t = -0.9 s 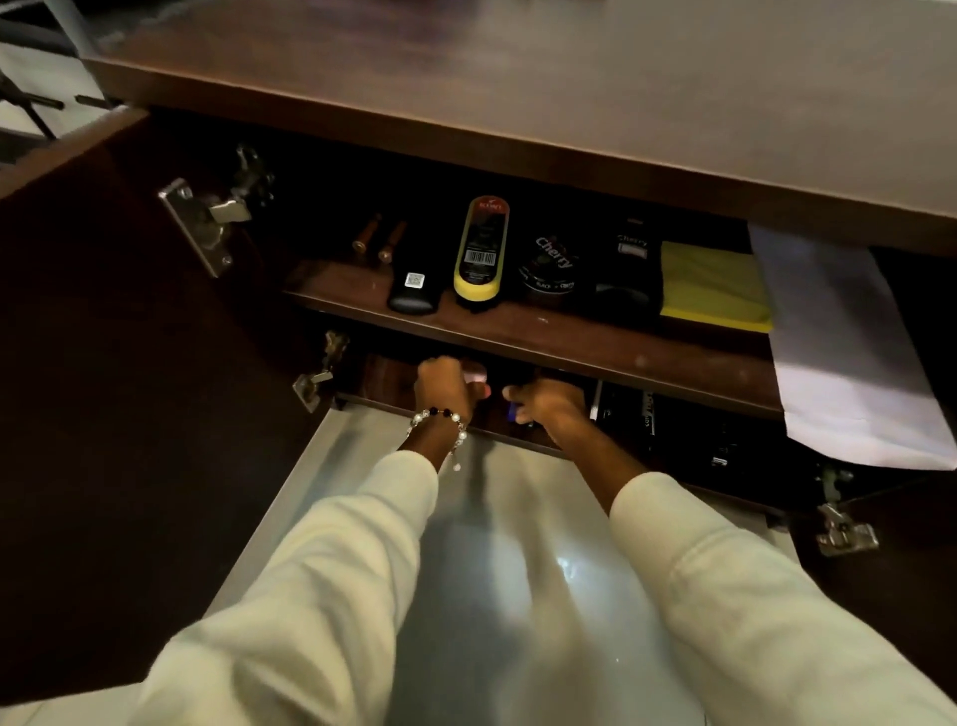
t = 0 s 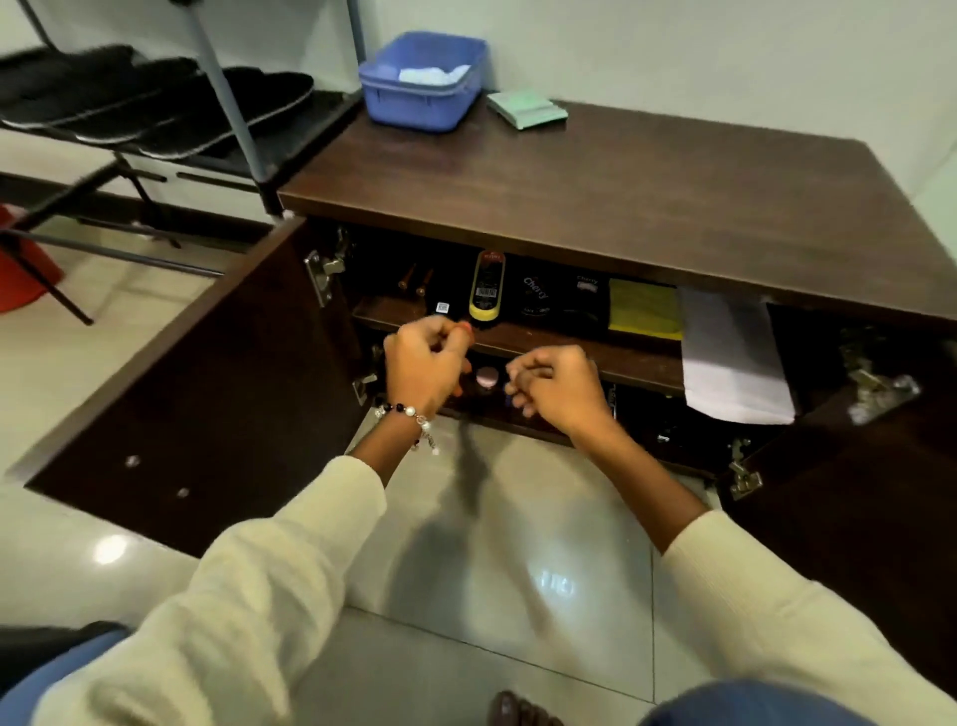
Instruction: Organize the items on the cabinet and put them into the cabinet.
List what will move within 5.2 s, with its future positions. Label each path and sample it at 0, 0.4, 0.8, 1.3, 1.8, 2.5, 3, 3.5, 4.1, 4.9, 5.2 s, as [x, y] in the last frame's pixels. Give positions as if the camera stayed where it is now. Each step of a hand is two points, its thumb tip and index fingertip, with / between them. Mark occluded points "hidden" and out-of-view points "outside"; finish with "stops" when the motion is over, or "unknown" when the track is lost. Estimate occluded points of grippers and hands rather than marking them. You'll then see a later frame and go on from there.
small mint-green packet: [526, 108] [526, 108] [526, 108] [519, 101] [455, 270] [433, 372] [438, 363] hidden hidden hidden hidden
dark brown cabinet door: [209, 397] [209, 397] [209, 397] [209, 397] [209, 397] [209, 397] [209, 397] [191, 418] [304, 440] [396, 348] [403, 343]
left hand: [460, 327]/[469, 346] [435, 126]/[447, 152] [443, 150]/[444, 137] [444, 140]/[448, 124] [374, 281]/[399, 304] [395, 413]/[398, 398] [395, 415]/[409, 407] [321, 270]/[305, 245] [308, 319]/[301, 270] [448, 278]/[443, 237] [476, 336]/[495, 270]
right hand: [522, 373]/[509, 380] [520, 172]/[508, 176] [519, 133]/[569, 111] [511, 104]/[551, 105] [471, 299]/[473, 243] [441, 386]/[449, 368] [455, 396]/[450, 385] [395, 411]/[388, 413] [261, 421]/[328, 410] [555, 327]/[537, 244] [640, 376]/[638, 318]

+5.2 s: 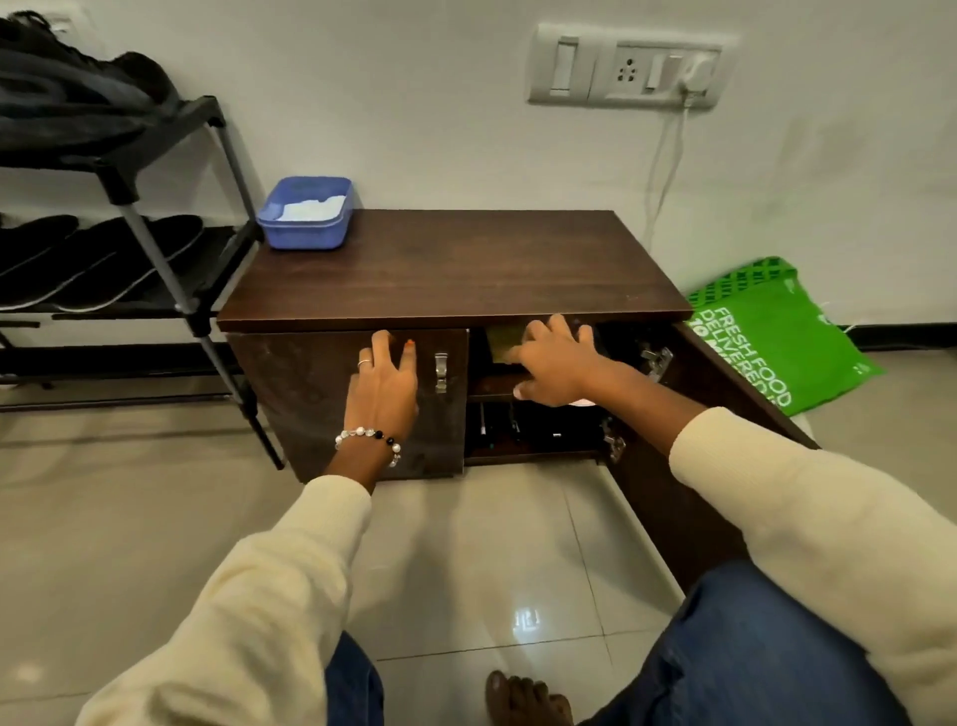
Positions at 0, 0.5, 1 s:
dark brown cabinet door: [703, 457] [729, 484] [612, 488]
left hand: [401, 391]/[403, 341] [608, 395]/[619, 383] [650, 483]/[631, 436]
right hand: [515, 387]/[505, 351] [738, 412]/[734, 385] [627, 400]/[649, 396]

